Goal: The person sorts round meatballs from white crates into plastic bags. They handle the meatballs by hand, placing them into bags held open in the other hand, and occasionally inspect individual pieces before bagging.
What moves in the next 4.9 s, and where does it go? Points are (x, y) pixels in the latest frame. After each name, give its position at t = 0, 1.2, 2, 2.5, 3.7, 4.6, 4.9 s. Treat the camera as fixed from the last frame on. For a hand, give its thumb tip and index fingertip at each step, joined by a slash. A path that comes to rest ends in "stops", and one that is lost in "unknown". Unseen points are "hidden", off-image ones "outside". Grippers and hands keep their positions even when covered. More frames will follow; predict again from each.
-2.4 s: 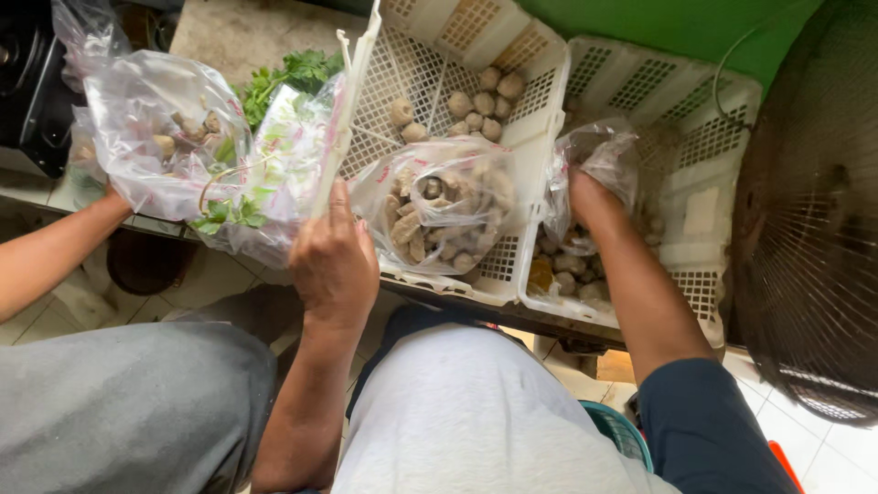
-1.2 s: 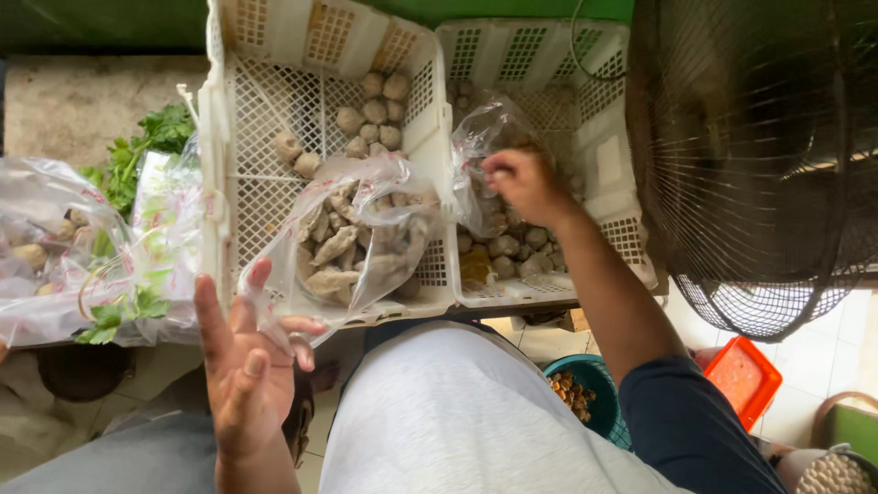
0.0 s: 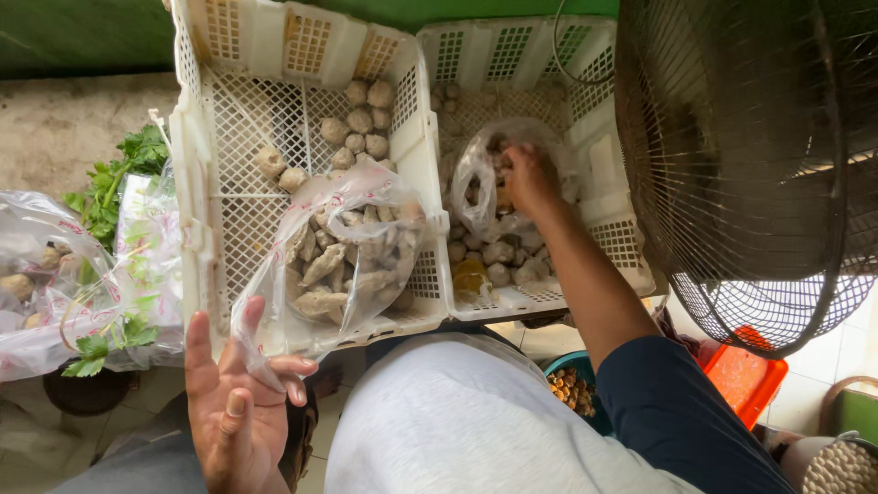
small clear plastic bag of fried tofu pieces: (508, 176) (489, 170) (487, 172) (490, 175) (495, 169) (493, 169) (483, 170)
left hand: (236, 395)/(194, 312) (216, 376)/(189, 277) (218, 375)/(184, 285) (224, 371)/(198, 274) (189, 368)/(181, 281) (193, 363)/(184, 282) (197, 366)/(186, 274)
right hand: (510, 166)/(507, 148) (489, 169)/(484, 156) (484, 181)/(477, 163) (500, 197)/(495, 183) (449, 168)/(444, 165) (469, 198)/(469, 176) (470, 209)/(462, 195)

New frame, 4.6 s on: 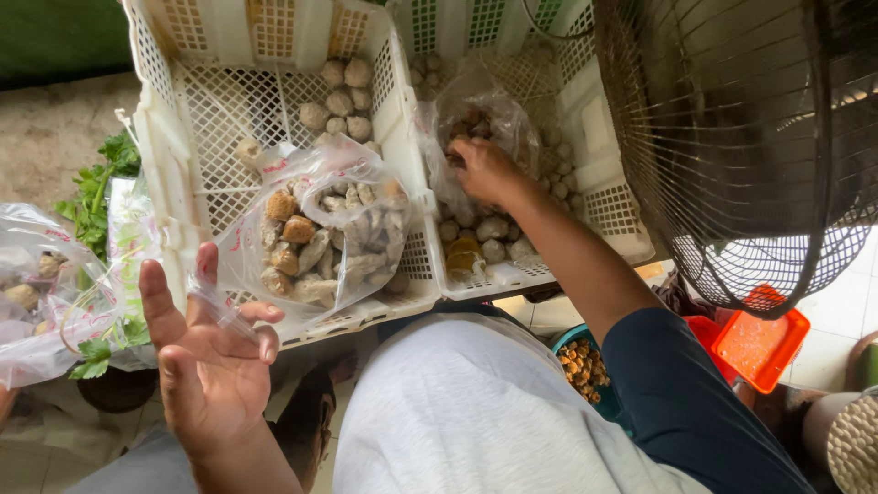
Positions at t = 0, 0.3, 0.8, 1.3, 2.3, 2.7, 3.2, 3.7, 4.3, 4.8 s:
large clear plastic bag with red print: (327, 233) (311, 247) (293, 258) (308, 248) (322, 228) (319, 231) (313, 235) (316, 234) (286, 248) (271, 262)
small clear plastic bag of fried tofu pieces: (480, 140) (471, 142) (453, 173) (465, 168) (487, 157) (473, 144) (494, 159) (484, 151) (503, 151) (490, 153)
golden fried tofu piece: hidden hidden (378, 268) (281, 233) hidden hidden hidden hidden hidden hidden
left hand: (166, 357)/(156, 278) (170, 360)/(156, 270) (174, 356)/(171, 260) (161, 373)/(157, 280) (158, 364)/(153, 280) (151, 365)/(149, 280) (149, 373)/(150, 277) (153, 368)/(154, 275) (164, 367)/(160, 269) (169, 372)/(166, 274)
right hand: (460, 173)/(457, 150) (461, 183)/(453, 170) (377, 279)/(366, 270) (440, 145)/(445, 130) (533, 137)/(526, 128) (476, 183)/(468, 176) (553, 158)/(545, 151) (501, 155)/(501, 140) (505, 166)/(488, 140) (501, 161)/(505, 150)

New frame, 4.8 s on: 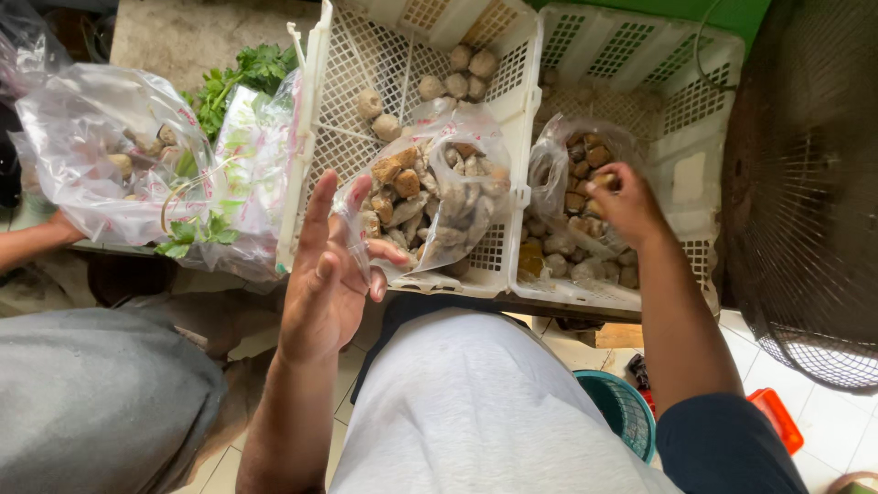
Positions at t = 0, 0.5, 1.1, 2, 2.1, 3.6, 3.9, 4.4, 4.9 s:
large clear plastic bag with red print: (431, 192) (441, 186) (448, 190) (457, 183) (455, 182) (445, 192) (458, 188) (460, 182) (454, 171)
golden fried tofu piece: (604, 181) (411, 232) (461, 243) hidden hidden hidden hidden hidden hidden
left hand: (325, 258)/(327, 174) (313, 257)/(326, 163) (289, 253)/(314, 170) (289, 251)/(303, 169) (288, 252)/(304, 171) (296, 253)/(318, 175) (306, 253)/(321, 175) (307, 239)/(323, 167) (330, 233)/(347, 154)
right hand: (593, 184)/(598, 175) (400, 200)/(389, 200) (609, 200)/(596, 198) (572, 210)/(574, 186) (593, 220)/(592, 200) (600, 145)/(594, 142) (583, 164)/(579, 175) (583, 186)/(586, 171) (423, 260)/(400, 229)

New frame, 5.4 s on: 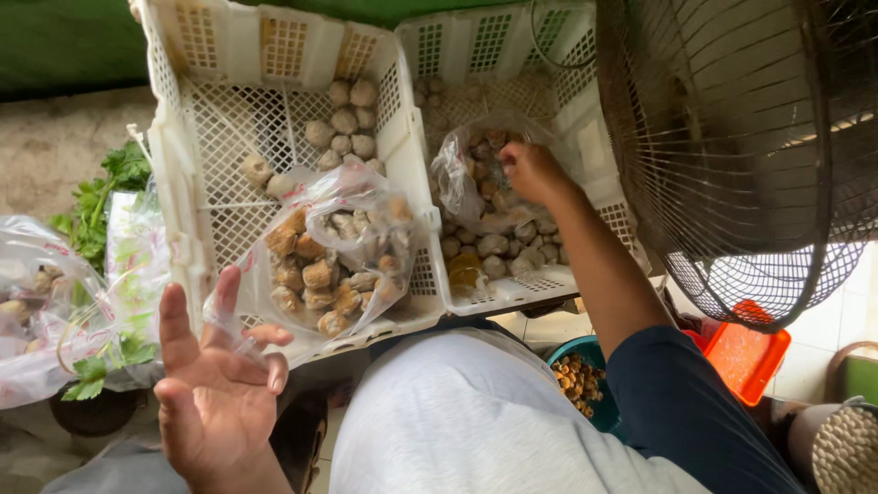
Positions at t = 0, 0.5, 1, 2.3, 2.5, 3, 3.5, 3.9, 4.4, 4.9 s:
large clear plastic bag with red print: (335, 255) (348, 247) (348, 252) (310, 287) (319, 277) (334, 259) (324, 267) (304, 277) (316, 271) (331, 261)
left hand: (157, 389)/(173, 289) (164, 381)/(169, 287) (178, 381)/(185, 285) (183, 398)/(186, 295) (190, 393)/(191, 290) (197, 379)/(202, 286) (191, 383)/(193, 284) (185, 382)/(191, 279) (178, 387)/(188, 282) (188, 387)/(197, 286)
right hand: (505, 167)/(501, 154) (493, 171)/(493, 146) (496, 150)/(486, 134) (500, 116)/(497, 113) (517, 161)/(517, 159) (510, 172)/(509, 166) (494, 183)/(487, 173) (488, 170)/(487, 171) (413, 205)/(407, 202) (505, 183)/(506, 178)

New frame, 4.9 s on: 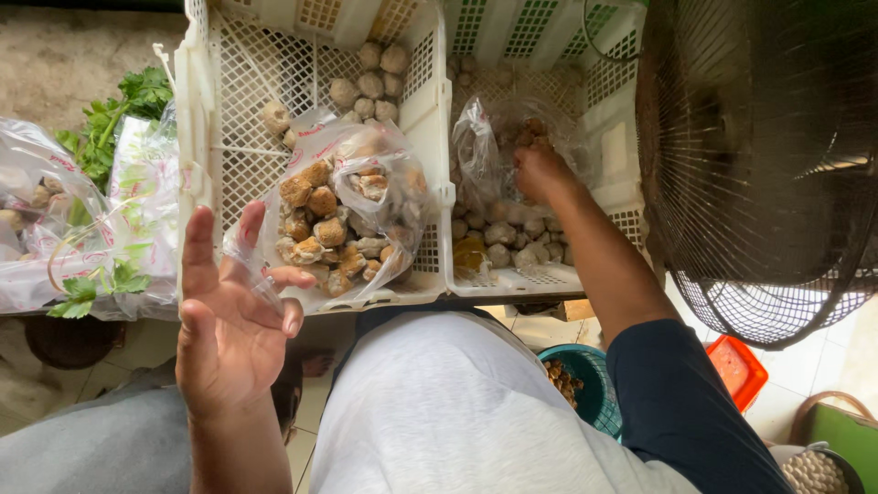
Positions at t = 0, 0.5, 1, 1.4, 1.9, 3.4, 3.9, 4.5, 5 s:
large clear plastic bag with red print: (346, 213) (342, 214) (302, 226) (297, 238) (298, 228) (98, 161) outside outside outside
small clear plastic bag of fried tofu pieces: (516, 151) (516, 151) (516, 151) (516, 151) (516, 151) (522, 157) (500, 159) (490, 159) (127, 98)
left hand: (185, 311)/(205, 214) (182, 304)/(202, 212) (193, 299)/(215, 201) (208, 267)/(219, 185) (399, 199)/(384, 166) (204, 362)/(207, 344) (6, 393)/(47, 321) (308, 278)/(293, 268) (245, 413)/(243, 405)
right hand: (520, 177)/(521, 172) (502, 203)/(499, 199) (367, 226)/(344, 212) (393, 200)/(382, 172) (550, 251)/(557, 240) (514, 218)/(557, 155) (506, 196)/(520, 170) (577, 97)/(559, 101) outside

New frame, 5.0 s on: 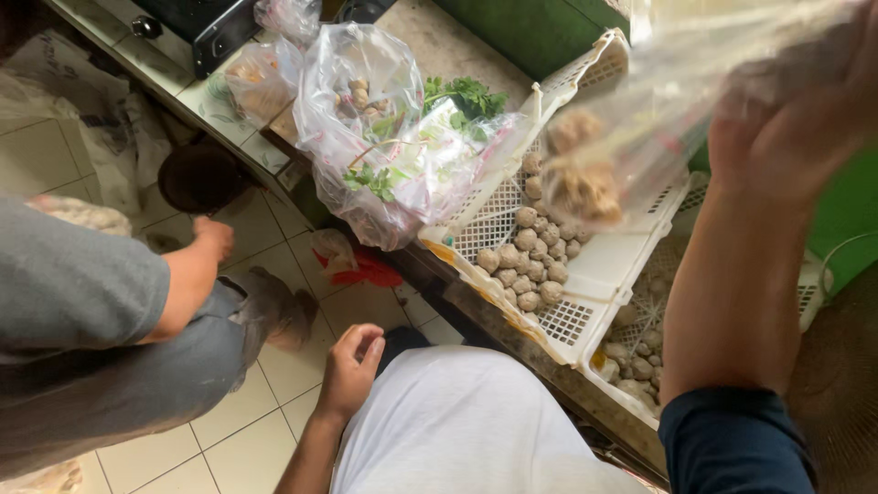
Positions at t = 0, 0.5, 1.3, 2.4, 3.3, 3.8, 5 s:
small clear plastic bag of fried tofu pieces: (638, 130) (445, 46) (566, 82) hidden hidden hidden hidden
small grey meatball: hidden hidden hidden hidden (656, 379) hidden (699, 377)
left hand: (382, 340)/(382, 333) (281, 400)/(282, 391) (530, 338)/(542, 324) (468, 252)/(459, 247) (571, 375)/(587, 374) (623, 401)/(627, 380) (661, 371)/(666, 378)
right hand: (867, 39)/(806, 73) (509, 54)/(517, 45) (681, 399)/(689, 394) (641, 333)/(658, 311) (648, 383)/(654, 373) (700, 378)/(704, 374) (702, 372)/(707, 367)

